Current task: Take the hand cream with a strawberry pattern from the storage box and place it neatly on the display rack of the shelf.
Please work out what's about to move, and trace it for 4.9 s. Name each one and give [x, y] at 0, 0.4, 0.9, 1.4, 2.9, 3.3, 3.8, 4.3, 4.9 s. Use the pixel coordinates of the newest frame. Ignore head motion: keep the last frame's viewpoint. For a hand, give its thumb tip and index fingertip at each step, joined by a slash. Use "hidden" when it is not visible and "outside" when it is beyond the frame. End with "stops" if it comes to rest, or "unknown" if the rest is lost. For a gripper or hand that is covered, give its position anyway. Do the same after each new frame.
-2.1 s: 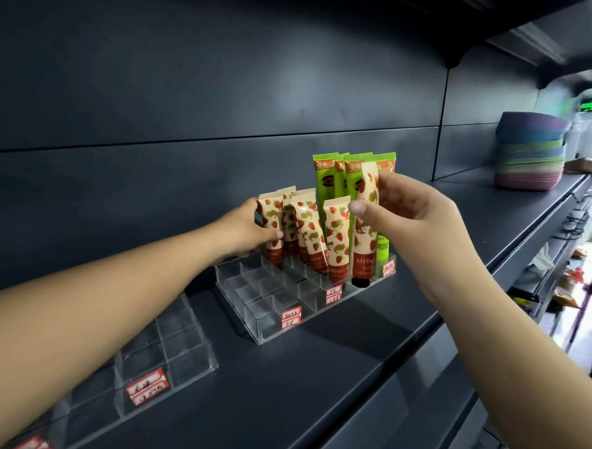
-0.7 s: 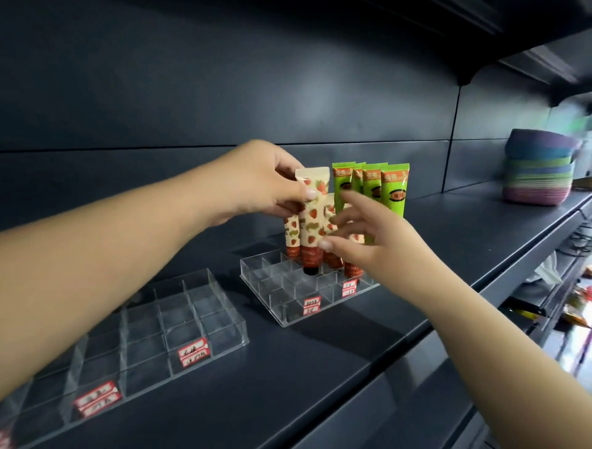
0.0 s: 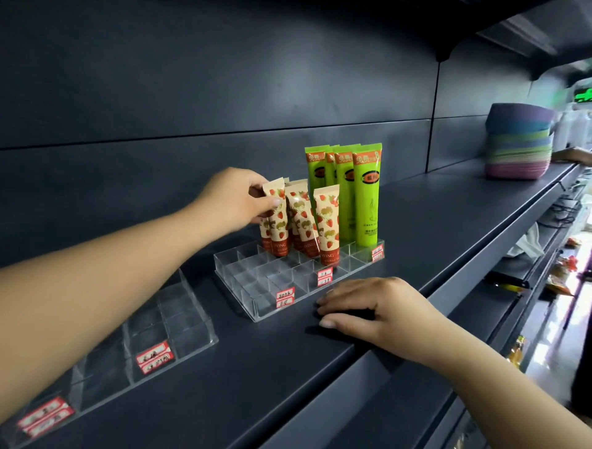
left hand: [280, 197]/[280, 194] [284, 205]/[283, 199] [278, 214]/[277, 204] [273, 219]/[264, 201] outside outside outside outside outside
right hand: [318, 314]/[310, 315] [321, 317]/[315, 316] [323, 315]/[314, 316] [316, 317]/[316, 313] outside outside outside outside outside

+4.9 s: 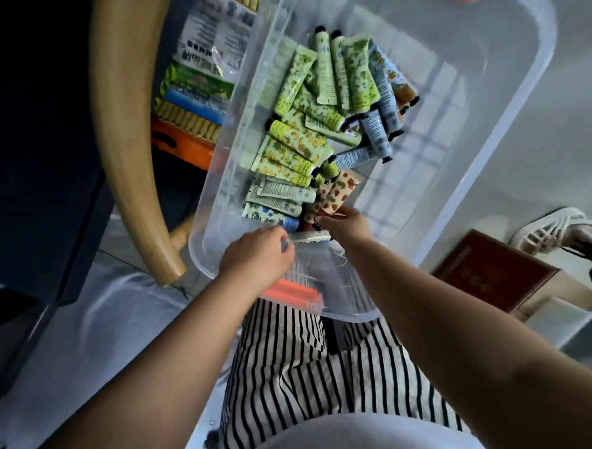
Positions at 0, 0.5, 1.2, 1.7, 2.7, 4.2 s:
strawberry hand cream tube: [337, 195] [384, 160] [412, 140] [505, 83] hidden hidden
strawberry hand cream tube: [319, 196] [332, 209] [335, 208] [326, 179] hidden hidden
left hand: [291, 235]/[287, 231] [328, 217]/[318, 210] [346, 217]/[326, 203] [314, 165]/[346, 183] unknown
right hand: [316, 218]/[320, 211] [363, 198]/[362, 179] [387, 174]/[386, 160] [479, 97]/[487, 116] unknown

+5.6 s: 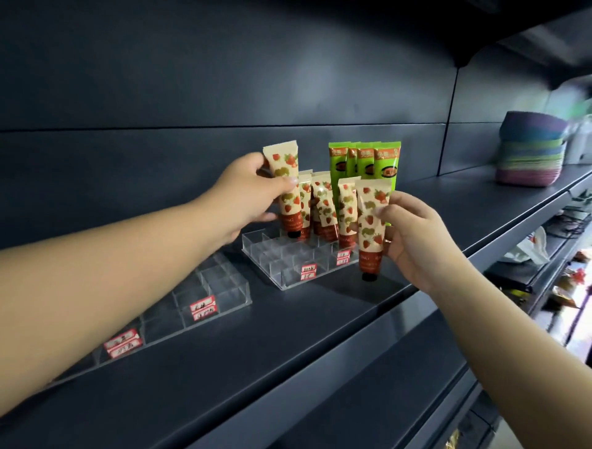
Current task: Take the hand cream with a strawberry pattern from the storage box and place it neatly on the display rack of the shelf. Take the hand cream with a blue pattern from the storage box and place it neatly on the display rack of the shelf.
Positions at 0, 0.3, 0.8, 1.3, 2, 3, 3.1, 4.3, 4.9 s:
strawberry hand cream tube: [372, 229] [379, 232] [377, 232] [344, 188] [329, 219] [345, 221] [345, 221] hidden hidden
strawberry hand cream tube: [288, 188] [312, 199] [314, 212] [313, 210] [314, 213] [314, 213] [314, 213] hidden hidden
left hand: [296, 175]/[293, 167] [319, 190]/[310, 178] [327, 206]/[316, 195] [316, 199]/[309, 192] [266, 215]/[261, 217] [318, 228]/[302, 237] [323, 271]/[298, 289] outside outside
right hand: [370, 208]/[360, 197] [374, 200]/[371, 192] [370, 199]/[377, 194] [343, 162]/[347, 157] [321, 189]/[318, 184] [364, 218]/[368, 217] [376, 251]/[373, 248] outside outside

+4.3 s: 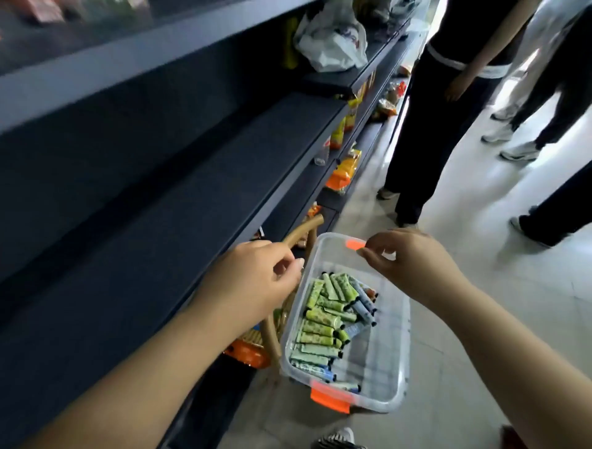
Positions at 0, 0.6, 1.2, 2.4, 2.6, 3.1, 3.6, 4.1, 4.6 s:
blue floral hand cream tube: [314, 370] [314, 370] [314, 370] [319, 373] [320, 374] [341, 320] [360, 305] [359, 303] [360, 300]
left hand: [302, 252]/[296, 262] [316, 229]/[317, 237] [327, 290]/[325, 302] [316, 379]/[309, 381] [318, 379]/[309, 384] [323, 365]/[303, 384] [320, 367]/[319, 367] [316, 348]/[326, 349] [328, 344]/[331, 346]
right hand: [356, 243]/[361, 247] [378, 227]/[381, 234] [360, 257]/[369, 263] [314, 372]/[317, 374] [317, 367]/[319, 369] [335, 325]/[340, 321] [355, 306]/[352, 307] [355, 306]/[355, 301] [350, 294]/[351, 301]

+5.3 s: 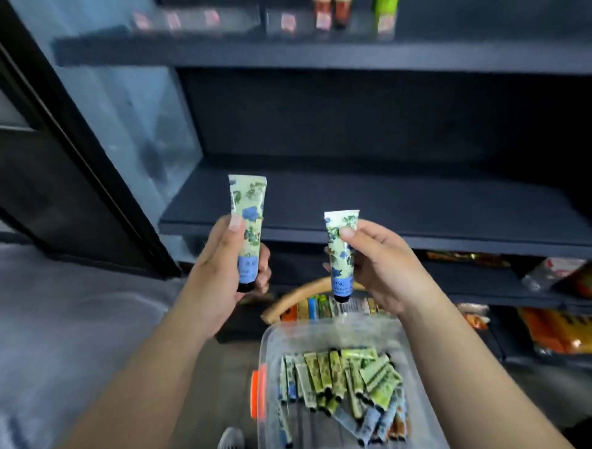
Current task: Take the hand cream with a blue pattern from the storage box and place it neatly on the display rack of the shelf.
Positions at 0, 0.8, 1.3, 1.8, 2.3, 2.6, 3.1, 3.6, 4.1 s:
blue floral hand cream tube: [341, 255] outside outside outside outside outside outside outside outside
blue floral hand cream tube: [247, 231] outside outside outside outside stops
left hand: [238, 216]/[258, 224] outside outside outside outside outside outside stops
right hand: [335, 231]/[330, 236] outside outside outside outside outside outside outside outside

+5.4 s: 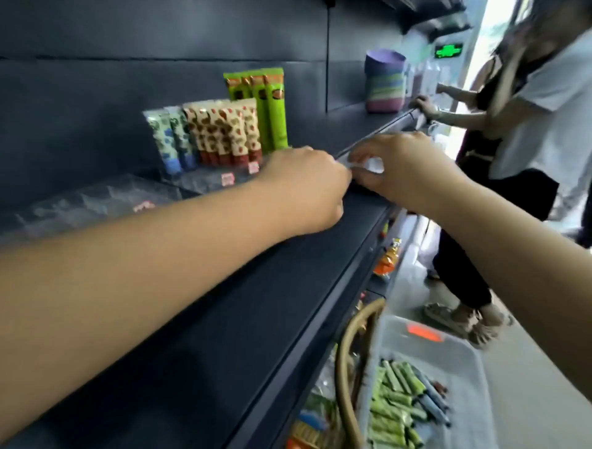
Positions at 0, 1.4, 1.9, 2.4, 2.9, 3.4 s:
blue floral hand cream tube: hidden [407, 431] [407, 431] [407, 431] outside [418, 399]
left hand: [345, 185]/[339, 174] [408, 347]/[403, 353] [389, 351]/[386, 356] outside outside outside
right hand: [348, 163]/[347, 155] [432, 352]/[430, 353] [422, 352]/[416, 355] [410, 440]/[406, 440] outside [422, 420]/[422, 415]

